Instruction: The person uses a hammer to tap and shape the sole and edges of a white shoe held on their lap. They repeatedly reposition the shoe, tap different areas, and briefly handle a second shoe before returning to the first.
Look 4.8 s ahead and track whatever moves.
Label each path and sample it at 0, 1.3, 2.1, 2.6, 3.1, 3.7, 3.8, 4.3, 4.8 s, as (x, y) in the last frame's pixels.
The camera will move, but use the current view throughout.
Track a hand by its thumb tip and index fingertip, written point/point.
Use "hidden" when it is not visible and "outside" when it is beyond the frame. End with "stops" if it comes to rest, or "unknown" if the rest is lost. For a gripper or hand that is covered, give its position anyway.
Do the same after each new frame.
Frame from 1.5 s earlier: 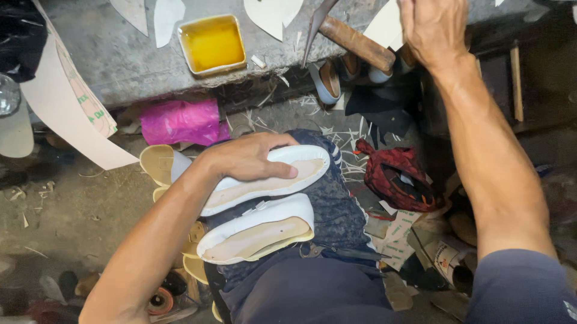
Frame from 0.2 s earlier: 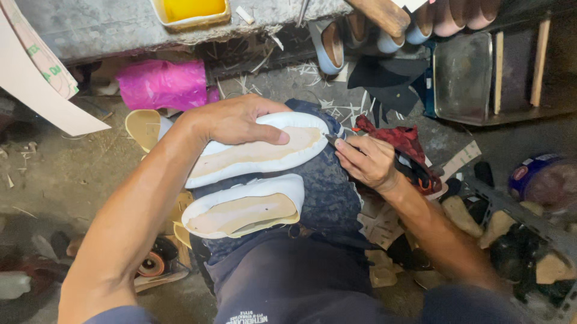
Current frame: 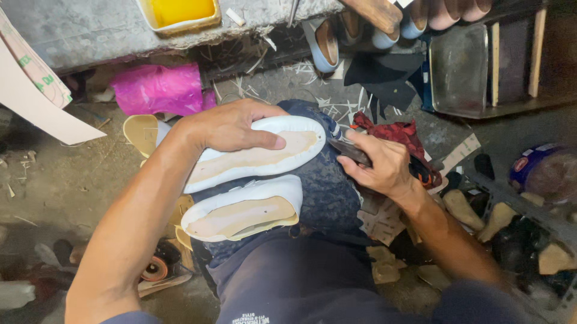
white strap shoe with finished folded edges: (258, 155) (250, 164) (307, 222) hidden hidden hidden hidden hidden hidden
white strap shoe with loose edges: (242, 211) (242, 211) (242, 211) (253, 202) (260, 199) (252, 206) (258, 193) (268, 180) (265, 172)
dark metal lasting pincers: hidden (323, 232) (323, 232) (323, 232) (323, 232) (363, 242) (363, 245) (304, 143) (300, 149)
black-handled nippers: (350, 150) outside stops
left hand: (288, 145)/(292, 134) (276, 162)/(288, 136) outside/(245, 227) (256, 230)/(238, 187) (271, 219)/(277, 178) (238, 220)/(202, 167) (253, 209)/(214, 159) (252, 191)/(237, 159) (276, 200)/(240, 174)

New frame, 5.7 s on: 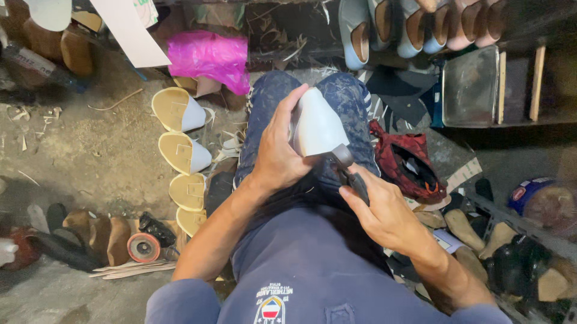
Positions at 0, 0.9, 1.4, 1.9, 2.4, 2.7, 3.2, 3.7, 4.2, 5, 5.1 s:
white strap shoe with finished folded edges: hidden hidden hidden hidden outside (545, 180) (459, 164) (406, 175) (409, 175) (450, 126) (448, 122)
white strap shoe with loose edges: (317, 124) (308, 136) (300, 138) (317, 120) (292, 105) (305, 109) (316, 101) (308, 101) (297, 99) (296, 111) (297, 111)
dark metal lasting pincers: (352, 176) (338, 178) (345, 185) (355, 199) stops
left hand: (326, 153)/(304, 87) (305, 171)/(287, 105) (319, 152)/(283, 103) (360, 140)/(357, 95) (348, 134)/(356, 83) (353, 143)/(368, 89) (364, 133)/(373, 78) (365, 131)/(369, 78) (351, 106)/(366, 75) (348, 114)/(348, 116) (350, 117)/(349, 117)
right hand: (341, 188)/(338, 174) (335, 188)/(334, 184) (344, 195)/(341, 188) outside outside (534, 170)/(519, 126) (480, 169)/(434, 144) (411, 190)/(423, 156) (413, 190)/(428, 153) (443, 140)/(421, 99) (442, 136)/(419, 96)

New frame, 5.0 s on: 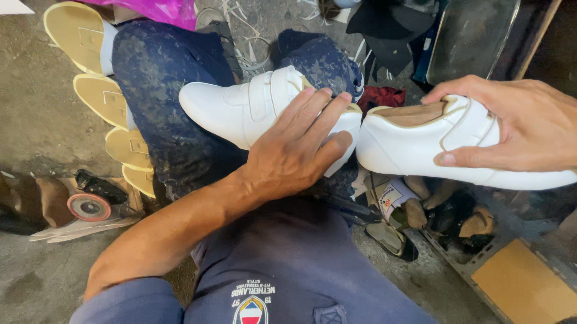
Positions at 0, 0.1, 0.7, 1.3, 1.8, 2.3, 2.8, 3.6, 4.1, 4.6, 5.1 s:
white strap shoe with finished folded edges: (455, 144) (455, 140) (446, 158) outside hidden hidden hidden hidden hidden hidden hidden
white strap shoe with loose edges: (266, 115) (267, 115) (325, 108) (273, 154) (270, 147) (280, 149) (282, 147) (284, 149) (268, 154) (271, 193) (262, 131)
wooden-handled hammer: outside outside outside outside outside outside (377, 130) (430, 158) (444, 123) (451, 202) outside
left hand: (339, 137)/(338, 136) (341, 140)/(339, 137) (348, 141)/(307, 87) (288, 87)/(281, 57) (283, 81)/(277, 47) (302, 84)/(298, 48) (299, 90)/(302, 49) (299, 127)/(298, 50) (255, 113)/(251, 50) (249, 151)/(254, 81) (310, 142)/(324, 92)
right hand: (444, 162)/(429, 96) (444, 158)/(426, 93) (487, 173)/(449, 115) outside unknown

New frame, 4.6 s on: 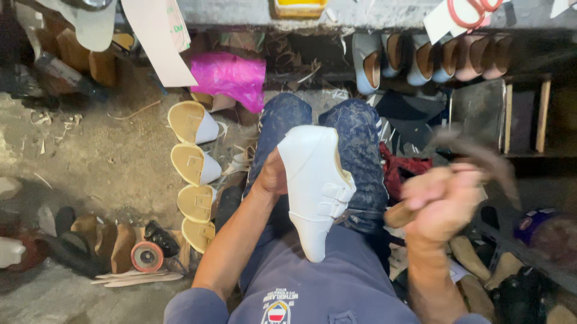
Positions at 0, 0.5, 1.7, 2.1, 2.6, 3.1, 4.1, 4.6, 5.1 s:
white strap shoe with loose edges: (314, 187) (309, 142) (318, 130) (321, 129) (321, 135) (323, 121) (329, 124) stops
wooden-handled hammer: (446, 180) (417, 9) (426, 41) hidden hidden hidden hidden hidden hidden
dark metal lasting pincers: (364, 224) (364, 224) (369, 177) (346, 172) (351, 183) (351, 155) (353, 173) (347, 161) (356, 140)
left hand: (302, 148)/(306, 116) (342, 153)/(348, 114) (315, 143)/(318, 121) (316, 147)/(322, 129) (320, 154)/(328, 143) (317, 139)/(315, 94) (321, 136)/(336, 117) (339, 133)/(335, 111) (336, 121)/(326, 110)
right hand: (468, 177)/(452, 172) (405, 21)/outside (359, 184)/(347, 180) (342, 190)/(339, 172) (350, 196)/(350, 198) (351, 172)/(354, 179) (351, 184)/(358, 187) (345, 175)/(348, 181) (359, 159)/(365, 133)

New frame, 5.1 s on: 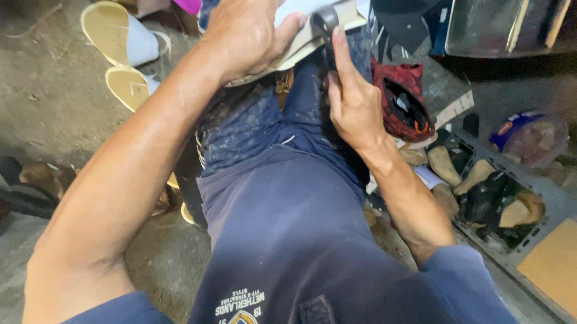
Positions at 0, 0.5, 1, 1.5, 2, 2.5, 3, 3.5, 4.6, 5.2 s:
white strap shoe with loose edges: (293, 31) (287, 26) (282, 23) (313, 26) (300, 26) (308, 24) (292, 27) (292, 23) (283, 31) (263, 52)
dark metal lasting pincers: (329, 50) (326, 44) (331, 67) (359, 60) (369, 81) (364, 59) (356, 67) (372, 41) (395, 112) (300, 108)
left hand: (300, 21)/(286, 1) (289, 32)/outside (291, 45)/outside (309, 54)/outside (308, 34)/outside (311, 51)/outside (347, 30)/outside (325, 9)/outside (274, 70)/outside (252, 81)/(243, 36)
right hand: (335, 78)/(341, 37) (328, 73)/(337, 35) (323, 89)/(350, 38) (357, 86)/(364, 67) (369, 104)/(375, 78) (361, 79)/(369, 56) (359, 86)/(356, 73) (367, 67)/(394, 36) (414, 112)/(367, 89) (305, 125)/(302, 96)

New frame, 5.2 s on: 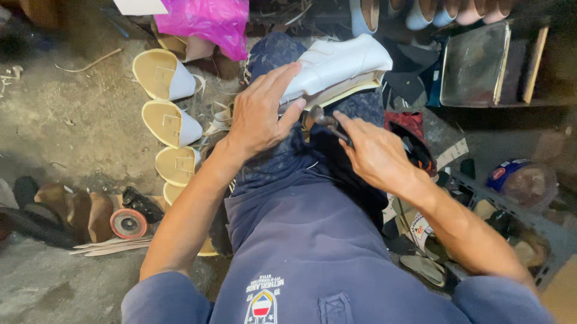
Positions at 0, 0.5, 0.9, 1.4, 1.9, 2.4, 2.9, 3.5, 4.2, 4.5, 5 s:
white strap shoe with loose edges: (316, 79) (320, 79) (328, 68) (332, 72) (333, 73) (338, 74) (337, 73) (332, 75) (341, 75) (343, 68) (348, 69)
dark metal lasting pincers: (335, 129) (340, 109) (345, 102) (344, 116) (358, 104) (352, 120) (359, 102) (355, 114) (368, 96) (368, 98) (363, 114)
left hand: (304, 102)/(301, 67) (301, 98)/(303, 72) (303, 87)/(305, 63) (318, 93)/(313, 61) (312, 91)/(317, 64) (326, 101)/(330, 65) (324, 89)/(327, 56) (337, 92)/(333, 56) (331, 92)/(336, 57) (332, 81)/(335, 48) (346, 92)/(342, 47)
right hand: (340, 142)/(337, 119) (351, 127)/(359, 112) (355, 110)/(360, 102) (347, 126)/(359, 127) (364, 118)/(372, 124) (356, 131)/(364, 131) (366, 114)/(373, 112) (361, 126)/(371, 123) (381, 109)/(386, 105) (373, 108)/(374, 96) (365, 126)/(373, 125)

